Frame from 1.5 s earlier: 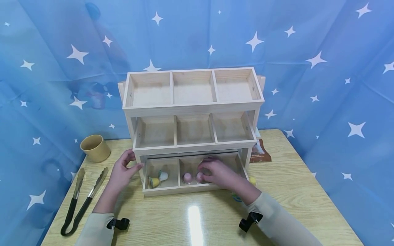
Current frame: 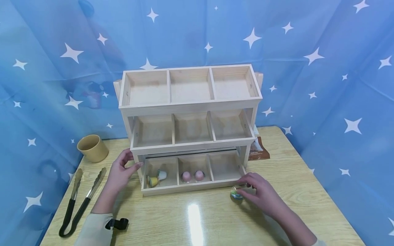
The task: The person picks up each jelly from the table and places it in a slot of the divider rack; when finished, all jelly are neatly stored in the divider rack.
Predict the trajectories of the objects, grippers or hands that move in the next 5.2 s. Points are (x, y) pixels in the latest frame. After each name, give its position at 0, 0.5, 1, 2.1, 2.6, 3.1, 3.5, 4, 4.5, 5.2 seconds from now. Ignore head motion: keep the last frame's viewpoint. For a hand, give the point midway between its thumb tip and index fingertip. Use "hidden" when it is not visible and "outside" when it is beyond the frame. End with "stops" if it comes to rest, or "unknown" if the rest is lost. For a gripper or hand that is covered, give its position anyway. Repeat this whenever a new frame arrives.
jelly cup with colorful lid: (236, 195) (237, 193) (237, 193) (232, 197) (233, 198) (233, 185) (228, 175) (221, 169) stops
right hand: (241, 189) (243, 193) (242, 194) (236, 197) (235, 200) (237, 188) (232, 178) (225, 170) stops

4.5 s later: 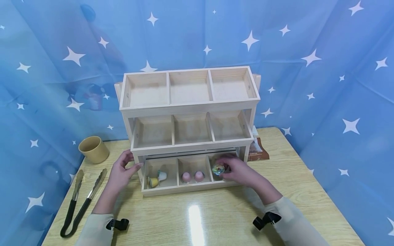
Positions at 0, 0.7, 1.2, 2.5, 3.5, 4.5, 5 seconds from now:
yellow jelly cup: (250, 179) (250, 179) (250, 179) (250, 179) (250, 179) (251, 170) (238, 168)
right hand: (223, 171) (224, 171) (225, 169) (255, 178) (253, 182) (255, 171) (243, 168)

